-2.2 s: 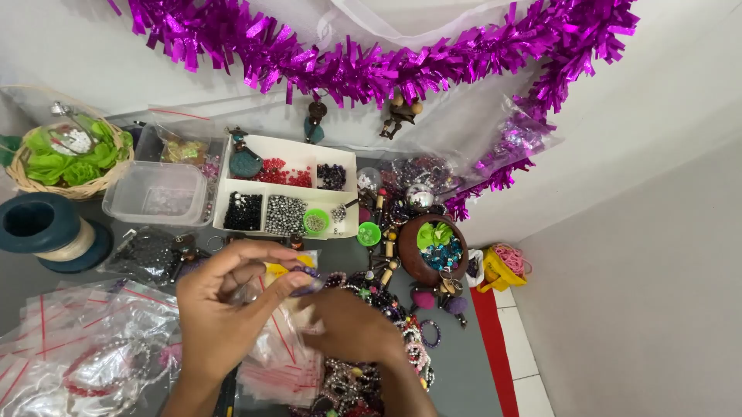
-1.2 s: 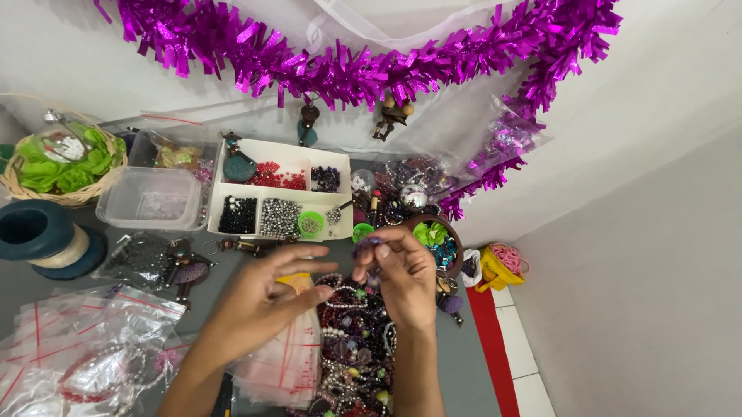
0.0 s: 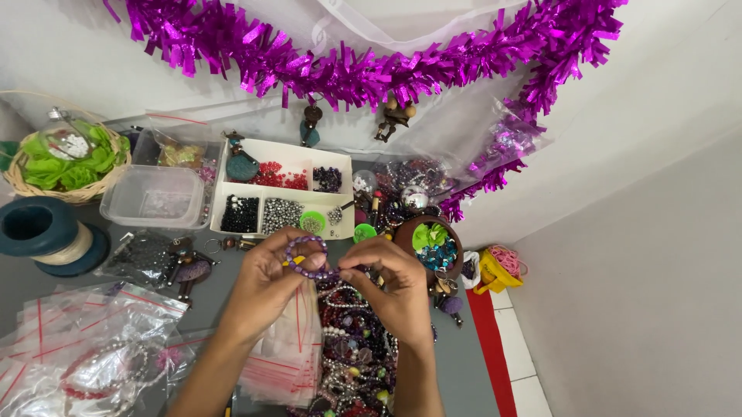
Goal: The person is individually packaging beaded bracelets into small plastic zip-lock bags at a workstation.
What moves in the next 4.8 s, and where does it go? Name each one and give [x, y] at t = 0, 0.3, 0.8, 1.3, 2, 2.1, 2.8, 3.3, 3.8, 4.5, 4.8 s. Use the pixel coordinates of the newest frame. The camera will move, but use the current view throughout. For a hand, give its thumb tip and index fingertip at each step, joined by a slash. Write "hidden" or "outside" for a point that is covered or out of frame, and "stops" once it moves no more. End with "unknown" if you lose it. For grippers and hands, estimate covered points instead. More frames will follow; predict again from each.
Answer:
purple beaded bracelet: [315, 261] [327, 268] [325, 255] [352, 257] [360, 262] [350, 256] [331, 248] [330, 253] [326, 263] [326, 257] [333, 252]
small clear zip-lock bag: [290, 319] [290, 322] [300, 319] [285, 331] [286, 335] [284, 330] [299, 323] [285, 327] [283, 329] [278, 326] [275, 342]
left hand: [322, 264]/[321, 248] [324, 271]/[331, 259] [325, 265]/[323, 242] [333, 287]/[338, 266] [339, 298]/[339, 288] [334, 288]/[330, 255] [335, 266]/[340, 232] [315, 271]/[327, 249] [319, 263]/[326, 256] [309, 267]/[338, 254] [306, 276]/[338, 231]
right hand: [339, 275]/[342, 264] [342, 267]/[346, 254] [336, 269]/[338, 251] [377, 252]/[376, 240] [389, 248]/[387, 239] [381, 252]/[380, 241] [348, 252]/[342, 235] [359, 255]/[357, 221] [328, 266]/[340, 247] [346, 265]/[359, 267] [350, 261]/[339, 252]

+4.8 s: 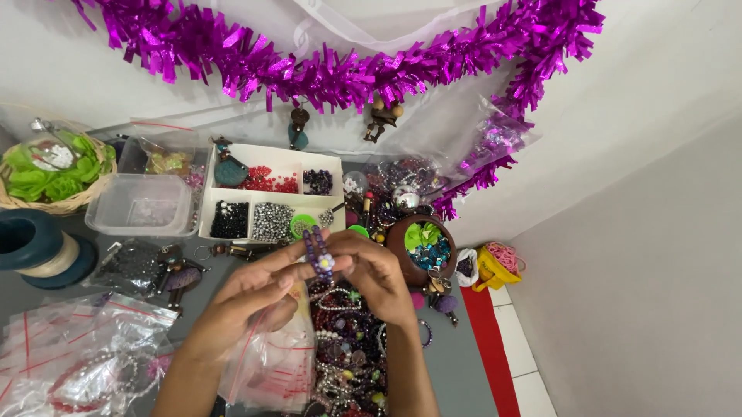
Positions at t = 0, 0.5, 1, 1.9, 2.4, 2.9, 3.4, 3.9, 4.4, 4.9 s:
purple beaded bracelet: [319, 255] [322, 256] [329, 276] [316, 243] [291, 280] [304, 284] [360, 246] [368, 263] [365, 268] [342, 277]
small clear zip-lock bag: [261, 347] [273, 349] [257, 354] [279, 306] [279, 334] [282, 334] [293, 323] [318, 303] [323, 287] [326, 303]
left hand: [290, 280]/[324, 234] [312, 282]/[318, 248] [304, 296]/[326, 258] [280, 242]/[293, 237] [298, 276]/[307, 279] [309, 279]/[328, 281] [308, 304]/[317, 284] [306, 301]/[311, 266] [322, 298]/[313, 270] [323, 314]/[317, 284]
right hand: [338, 264]/[325, 255] [332, 263]/[332, 251] [350, 251]/[332, 234] [366, 247]/[357, 242] [314, 272]/[296, 237] [324, 281]/[318, 269] [371, 248]/[369, 244] [391, 261]/[391, 254] [411, 261]/[407, 254] [380, 255]/[374, 247]

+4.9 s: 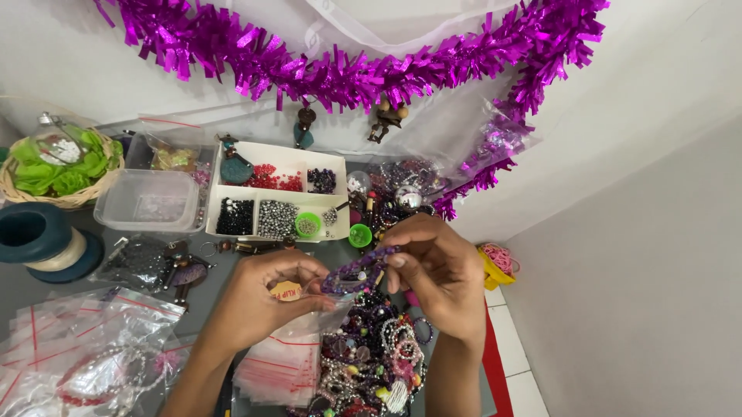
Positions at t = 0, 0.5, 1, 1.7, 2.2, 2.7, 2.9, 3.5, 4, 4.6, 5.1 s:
purple beaded bracelet: [356, 272] [348, 267] [351, 271] [334, 282] [321, 298] [322, 282] [321, 277] [330, 258] [326, 280] [324, 272] [324, 273]
small clear zip-lock bag: [336, 299] [337, 297] [344, 292] [336, 293] [327, 292] [323, 276] [323, 272] [331, 252] [328, 270] stops
left hand: [333, 309]/[327, 280] [331, 298]/[335, 277] [332, 293]/[342, 267] [329, 278]/[338, 256] [320, 260]/[328, 252] [321, 254]/[328, 240] [323, 253]/[329, 239] [307, 249]/[318, 234] [320, 257]/[326, 246] [306, 250]/[306, 241] [322, 264]/[327, 250]
right hand: [393, 252]/[388, 243] [379, 254]/[377, 248] [382, 252]/[371, 246] [355, 251]/[349, 240] [345, 251]/[328, 241] [342, 264]/[337, 252] [342, 255]/[342, 249] [362, 240]/[360, 242] [357, 237]/[357, 218] [348, 246]/[351, 243] [341, 256]/[342, 251]

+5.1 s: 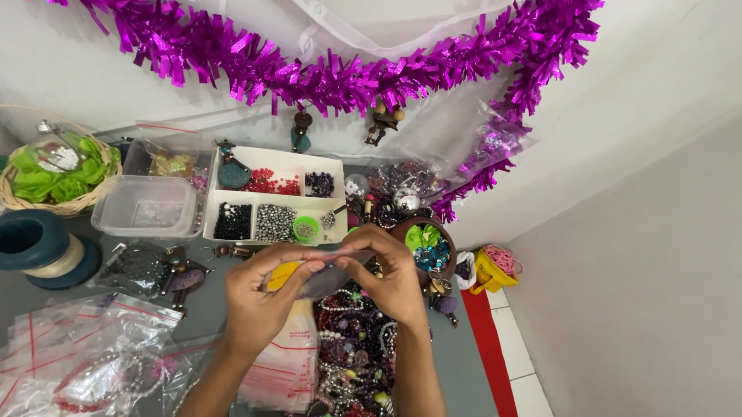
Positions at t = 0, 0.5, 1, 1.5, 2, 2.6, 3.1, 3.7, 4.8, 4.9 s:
purple beaded bracelet: [321, 276] [318, 275] [307, 280] [305, 280] [320, 273] [322, 271] [326, 271] [320, 274] [320, 280] [307, 294]
small clear zip-lock bag: [322, 272] [321, 271] [320, 274] [315, 276] [323, 272] [323, 271] [327, 271] [322, 274] [321, 278] [308, 289]
left hand: [318, 266]/[323, 252] [311, 269]/[309, 253] [320, 270]/[318, 261] [314, 268]/[313, 268] [306, 266]/[306, 263] [300, 263]/[301, 258] [298, 264]/[298, 257] [300, 267]/[301, 260] [313, 271]/[311, 264] [295, 263]/[293, 262]
right hand: [338, 258]/[339, 253] [334, 266]/[335, 254] [324, 263]/[326, 260] [318, 270]/[322, 265] [330, 269]/[332, 254] [342, 260]/[345, 257] [353, 258]/[354, 256] [332, 270]/[335, 262] [326, 267]/[333, 264] [340, 261]/[343, 256]

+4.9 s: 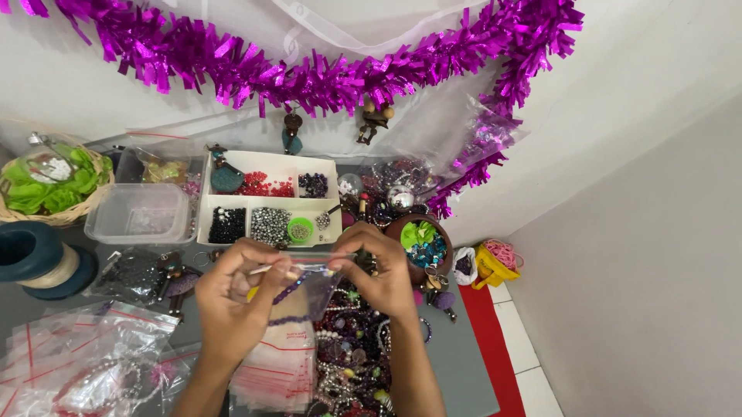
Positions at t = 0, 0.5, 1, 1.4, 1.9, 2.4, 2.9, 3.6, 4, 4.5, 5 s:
purple beaded bracelet: [297, 298] [322, 266] [245, 325] [111, 351] [122, 362] [124, 341] stops
small clear zip-lock bag: [298, 292] [324, 253] [251, 323] [117, 341] [122, 353] [122, 336] stops
small clear zip-lock bag: hidden hidden hidden hidden hidden hidden hidden [279, 376] [272, 289] [299, 224] [293, 235]
left hand: [285, 266]/[284, 265] [292, 271]/[302, 258] [228, 321]/[249, 315] [81, 372]/[90, 360] [196, 393]/[161, 351] [179, 394]/[170, 355] [283, 406]/[291, 377] [269, 400]/[273, 393] [225, 306]/[224, 303] [302, 278]/[288, 278] [308, 282]/[291, 285]
right hand: [331, 263]/[334, 258] [363, 240]/[364, 235] [388, 237]/[378, 230] [388, 240]/[383, 222] [390, 242]/[383, 225] [379, 249]/[376, 237] [362, 257]/[356, 248] [373, 253]/[368, 243] [369, 255]/[366, 244] [284, 281]/[297, 260] [292, 272]/[296, 267]

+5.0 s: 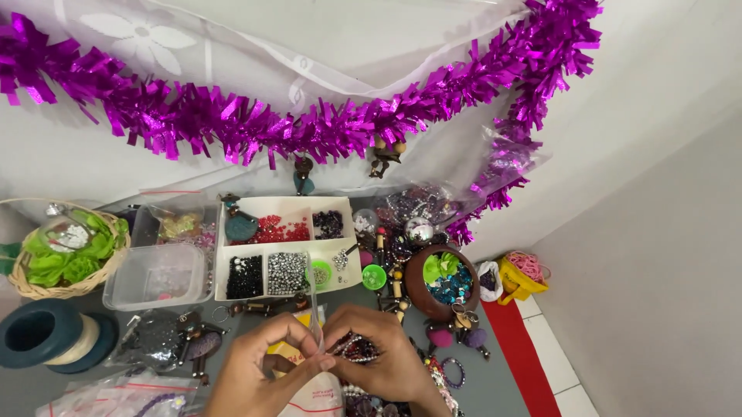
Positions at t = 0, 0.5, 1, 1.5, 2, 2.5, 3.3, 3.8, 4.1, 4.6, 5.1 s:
small clear zip-lock bag: [314, 307] [297, 324] [310, 317] [305, 322] [316, 308] [311, 296] [331, 315] [331, 327] [301, 305] [299, 304] [296, 312]
silver beaded bracelet with green charm: [357, 351] [357, 351] [357, 351] [357, 351] [357, 351] [357, 351] [357, 351] [357, 351] [357, 351] [361, 354] [369, 324]
left hand: [333, 354]/[315, 360] [327, 354]/[315, 362] [327, 357]/[317, 367] [313, 348]/[313, 348] [301, 342]/[289, 348] [354, 357]/[343, 348] [324, 350]/[278, 261] [350, 349]/[342, 295] [323, 334]/[305, 278] [321, 330]/[301, 270] [318, 343]/[303, 274]
right hand: [316, 357]/[320, 350] [322, 353]/[318, 349] [318, 378]/[316, 359] [334, 338]/[319, 340] [344, 310]/[351, 313] [337, 319]/[335, 313] [352, 327]/[357, 291] [356, 328]/[357, 323] [371, 336]/[363, 322] [372, 338]/[364, 353] [381, 318]/[371, 307]

